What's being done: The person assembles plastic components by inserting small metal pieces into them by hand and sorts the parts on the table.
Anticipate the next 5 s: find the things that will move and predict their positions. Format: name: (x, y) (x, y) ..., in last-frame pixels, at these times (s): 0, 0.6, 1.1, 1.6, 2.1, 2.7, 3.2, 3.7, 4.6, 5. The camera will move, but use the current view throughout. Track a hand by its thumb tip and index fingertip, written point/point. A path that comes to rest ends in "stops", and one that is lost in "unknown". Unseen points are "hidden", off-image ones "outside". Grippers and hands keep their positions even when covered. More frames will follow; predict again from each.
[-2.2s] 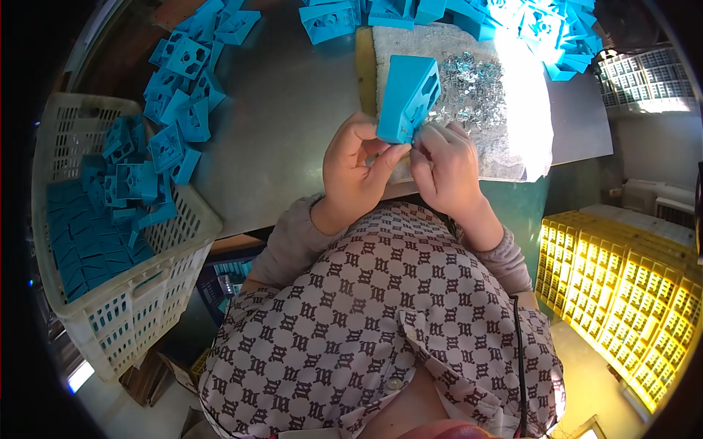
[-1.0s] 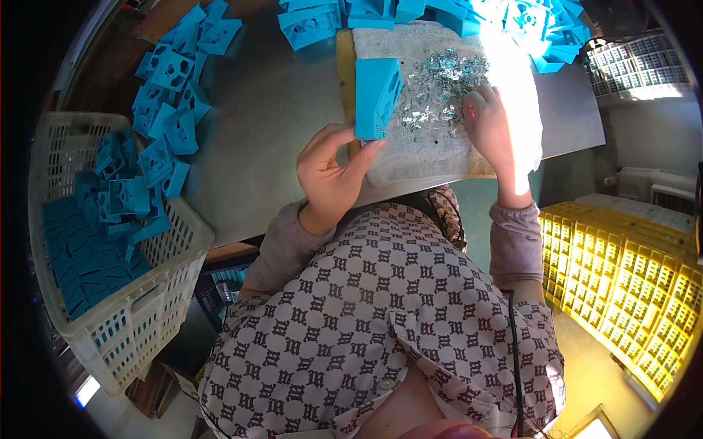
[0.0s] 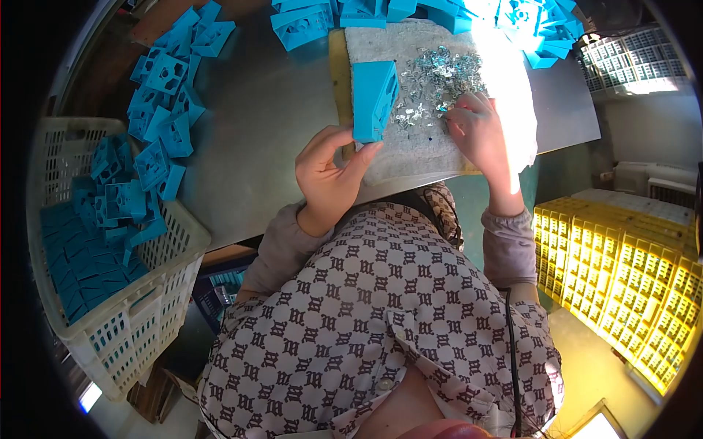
blue plastic housing: (375, 100) (376, 101) (384, 105) (393, 107) (390, 107) (394, 111) (401, 113) (401, 112) (393, 105) (387, 102)
small metal clip: (446, 114) (460, 123) (438, 128) (397, 142) (394, 143) (398, 148) (404, 147) (405, 151) hidden hidden
left hand: (372, 146)/(366, 132) (374, 146)/(368, 133) (382, 147)/(379, 131) (383, 153)/(383, 137) (381, 158)/(379, 141) (388, 161)/(384, 150) (393, 164)/(389, 154) (394, 162)/(392, 153) (388, 151)/(386, 141) (383, 149)/(378, 134)
right hand: (454, 121)/(453, 119) (465, 130)/(463, 128) (446, 134)/(447, 130) (402, 149)/(407, 141) (397, 153)/(403, 145) (404, 157)/(408, 149) (403, 153)/(413, 156) (411, 159)/(416, 157) (425, 143)/(432, 145) (455, 120)/(460, 118)

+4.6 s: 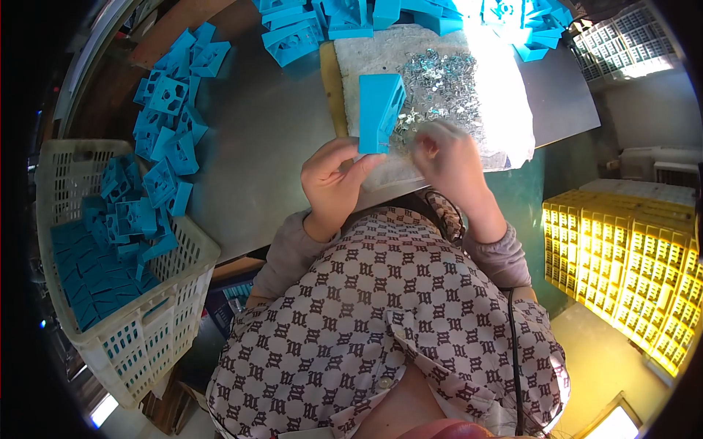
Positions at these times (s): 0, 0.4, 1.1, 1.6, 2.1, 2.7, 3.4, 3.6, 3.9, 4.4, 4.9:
blue plastic housing: (380, 112) (375, 109) (374, 102) (367, 103) (350, 103) (350, 105) (348, 110) (354, 111) (349, 112) (336, 116) (337, 115)
small metal clip: hidden (444, 118) (375, 132) (375, 139) (406, 116) hidden hidden hidden hidden hidden hidden
left hand: (379, 156)/(376, 147) (374, 155)/(368, 141) (356, 141)/(363, 134) (370, 155)/(368, 143) (349, 143)/(353, 135) (340, 143)/(351, 135) (344, 145)/(349, 139) (346, 145)/(352, 140) (336, 147)/(344, 139) (330, 150)/(335, 144) (332, 148)/(335, 142)
right hand: (417, 146)/(424, 147) (447, 121)/(452, 118) (383, 138)/(377, 129) (383, 146)/(381, 137) (412, 124)/(413, 116) (491, 95)/(491, 91) (501, 89)/(499, 84) (503, 88)/(499, 78) (452, 106)/(456, 87) (392, 134)/(398, 114) (417, 102)/(418, 81)

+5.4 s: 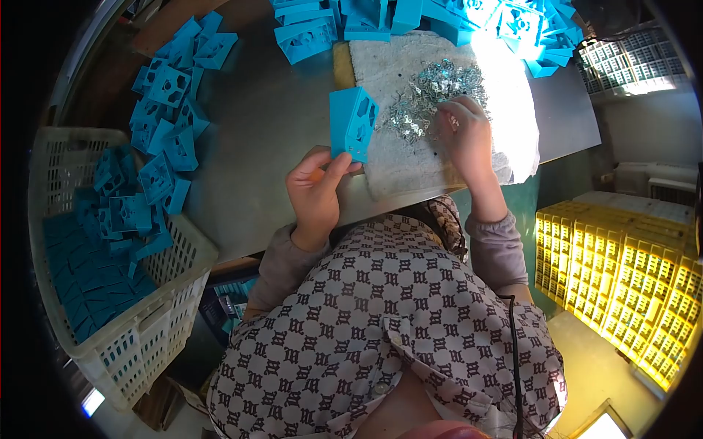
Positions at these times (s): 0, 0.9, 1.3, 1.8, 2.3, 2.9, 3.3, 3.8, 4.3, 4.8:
blue plastic housing: (353, 124) (364, 125) (372, 117) (370, 114) (372, 115) (373, 117) (372, 117) (379, 116) (337, 80) outside
small metal clip: hidden (401, 122) (368, 146) (370, 151) (378, 151) (380, 152) (379, 162) (383, 154) hidden hidden
left hand: (344, 157)/(349, 151) (342, 153)/(351, 151) (349, 155)/(360, 150) (364, 163)/(365, 153) (368, 168)/(367, 156) (369, 168)/(368, 157) (369, 168)/(368, 155) (373, 167)/(359, 131) (334, 116)/(323, 87) outside
right hand: (443, 114)/(441, 109) (410, 127)/(409, 124) (374, 153)/(373, 142) (376, 155)/(383, 148) (385, 165)/(389, 157) (385, 165)/(390, 164) (385, 175)/(394, 174) (386, 160)/(392, 154) (397, 154)/(401, 150) (372, 187)/(375, 184)

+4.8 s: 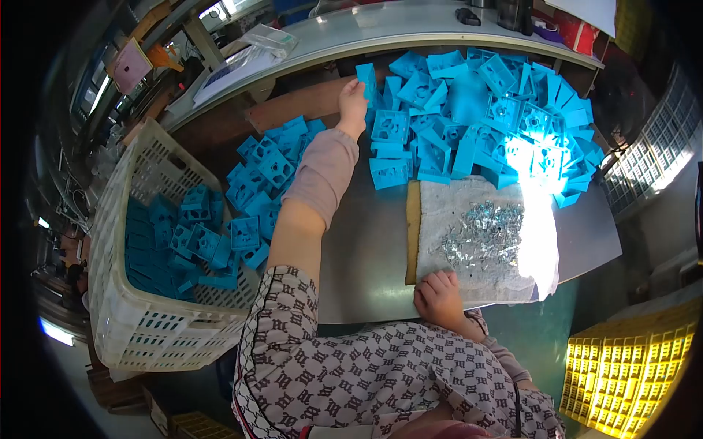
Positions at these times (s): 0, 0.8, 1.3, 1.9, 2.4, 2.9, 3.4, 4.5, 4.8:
blue plastic housing: (367, 85) (364, 108) stops
pile of blue plastic housings: (260, 187) (265, 185) (262, 191) (267, 202) (263, 198) (265, 202) (264, 205) (246, 185) (253, 194)
left hand: (363, 81)/(361, 78) (271, 147)/(256, 143) (223, 168)/(203, 173) (181, 197)/(165, 208) (169, 208)/(158, 230) (179, 190)/(171, 205) (178, 203)/(164, 210) (320, 181)/(321, 162) (352, 182)/(355, 156)
right hand: (419, 292)/(421, 289) (416, 290)/(415, 287) (414, 293)/(415, 289) (405, 291)/(415, 287) (405, 293)/(419, 289) (395, 294)/(413, 284) (393, 293)/(413, 285) (424, 290)/(424, 288) (442, 274)/(444, 274)

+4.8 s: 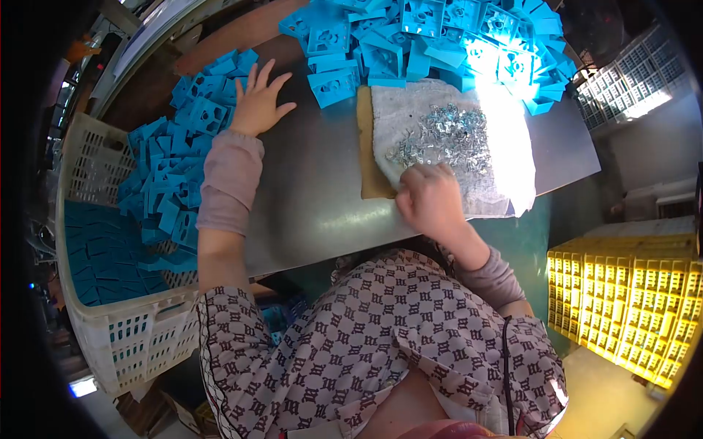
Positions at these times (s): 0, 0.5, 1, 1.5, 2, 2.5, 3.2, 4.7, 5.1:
blue plastic housing: hidden (234, 170) (234, 170) (221, 179) (340, 126) (355, 120) (350, 133) (357, 137) (380, 151)
heap of small metal pieces: (450, 135) (455, 138) (454, 133) (447, 134) (448, 126) (441, 131) (436, 127) stops
small metal clip: hidden hidden hidden hidden hidden hidden (411, 128) (410, 150) (384, 172)
left hand: (289, 105)/(288, 75) (401, 180)/(410, 170) (381, 196)/(385, 189) (242, 179)/(231, 177) (362, 141)/(351, 146) (388, 145)/(384, 142) (401, 143)/(400, 139) (364, 170)/(352, 118) (394, 182)/(396, 124)
right hand: (410, 191)/(412, 189) (422, 192)/(426, 181) (453, 209)/(449, 195) (426, 201)/(432, 197) (433, 128)/(430, 119) (431, 179)/(428, 172) (416, 134)/(415, 131) (413, 159)/(412, 152) (392, 181)/(390, 172)

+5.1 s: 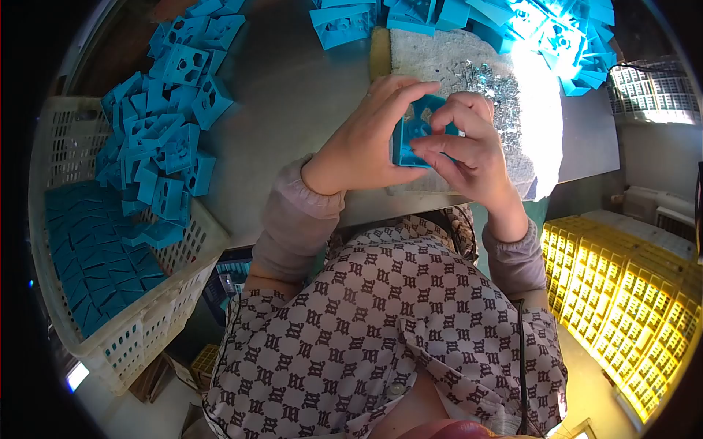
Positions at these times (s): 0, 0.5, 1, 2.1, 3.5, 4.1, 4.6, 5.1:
blue plastic housing: (423, 132) (428, 123) (410, 82) (402, 73) (410, 117) (408, 108) (391, 106) (391, 106)
small metal clip: (413, 148) (418, 134) hidden hidden (387, 141) hidden hidden hidden
small metal clip: hidden hidden hidden (467, 101) (409, 143) hidden hidden hidden
left hand: (423, 161)/(441, 89) (418, 152)/(430, 81) (418, 100)/(423, 68) (462, 105)/(463, 91) (409, 155)/(390, 76) (424, 140)/(430, 122) (436, 143)/(441, 142) (446, 149)/(447, 148)
right hand: (423, 160)/(423, 150) (447, 146)/(435, 133) (455, 69)/(455, 68) (474, 106)/(484, 86) (491, 139)/(490, 130) (470, 137)/(470, 128) (486, 133)/(479, 126) (483, 141)/(504, 111)

